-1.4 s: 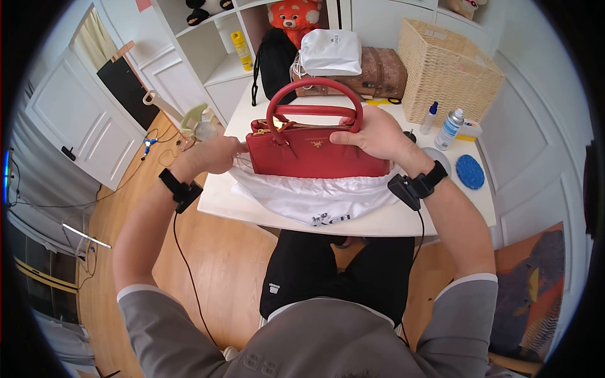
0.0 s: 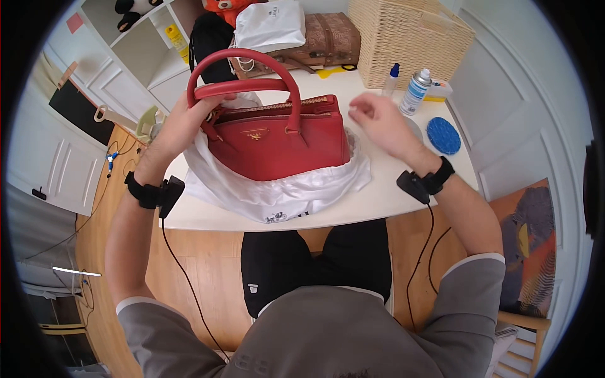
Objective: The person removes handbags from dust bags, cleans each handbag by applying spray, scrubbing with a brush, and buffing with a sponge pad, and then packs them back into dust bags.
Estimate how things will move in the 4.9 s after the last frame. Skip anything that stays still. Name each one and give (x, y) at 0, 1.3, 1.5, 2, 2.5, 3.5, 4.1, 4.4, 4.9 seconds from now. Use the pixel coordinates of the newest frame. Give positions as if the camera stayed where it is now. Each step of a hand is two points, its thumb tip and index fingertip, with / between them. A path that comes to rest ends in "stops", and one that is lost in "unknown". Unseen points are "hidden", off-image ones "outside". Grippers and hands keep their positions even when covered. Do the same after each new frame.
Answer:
red leather handbag: (274, 144) (237, 99) (236, 90) (235, 81) (265, 141) (242, 140) (262, 120) (254, 116) (254, 116)
large white Coach dust bag: (279, 196) (249, 164) (250, 158) (242, 154) (272, 198) (268, 184) (278, 161) (264, 167) (242, 155)
left hand: (221, 93)/(231, 96) (144, 110)/(151, 100) (132, 112)/(146, 103) (126, 109)/(149, 87) (167, 120)/(199, 86) (228, 58)/(224, 80) (212, 111)/(213, 83) (168, 121)/(182, 92) (109, 129)/(125, 126)
right hand: (346, 115)/(350, 106) (379, 21)/(366, 25) (376, 35)/(369, 29) (380, 18)/(373, 23) (339, 48)/(320, 65) outside outside/(398, 7) outside/(392, 8) (404, 4)/(398, 19)

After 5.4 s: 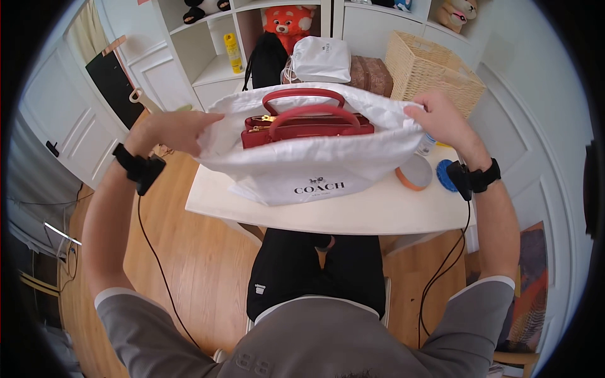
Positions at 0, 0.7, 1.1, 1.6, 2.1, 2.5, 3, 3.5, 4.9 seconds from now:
red leather handbag: (307, 128) (307, 128) (309, 149) (312, 155) (307, 136) (298, 138) (294, 142) (293, 142) (298, 143)
large white Coach dust bag: (312, 165) (309, 186) (300, 185) (306, 197) (311, 163) (311, 179) stops
left hand: (194, 144)/(215, 121) (232, 141)/(238, 138) (287, 111)/(285, 80) (295, 148)/(293, 126) (286, 94)/(289, 93) (265, 121)/(274, 127) (278, 150)/(285, 151) (276, 144)/(273, 138) (239, 79)/(267, 47)
right hand: (408, 108)/(414, 113) (384, 144)/(379, 136) (357, 146)/(353, 130) (355, 210)/(346, 193) (371, 151)/(366, 136) (341, 146)/(338, 121) (325, 149)/(333, 138) (324, 151)/(333, 140) (338, 106)/(343, 82)

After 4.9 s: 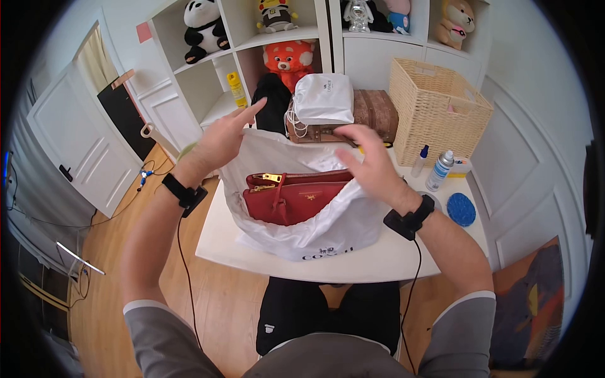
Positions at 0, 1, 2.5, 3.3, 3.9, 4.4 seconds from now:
large white Coach dust bag: (312, 232) (302, 200) (307, 212) (307, 207) (313, 212) (316, 195)
left hand: (236, 132)/(261, 97) (195, 176)/(194, 184) (130, 154)/(135, 157) (174, 180)/(178, 181) (302, 196)/(304, 173) (285, 150)/(294, 145)
right hand: (336, 157)/(341, 130) (412, 106)/(416, 106) (503, 125)/(494, 117) (447, 120)/(441, 113) (329, 196)/(342, 180) (351, 167)/(349, 143)

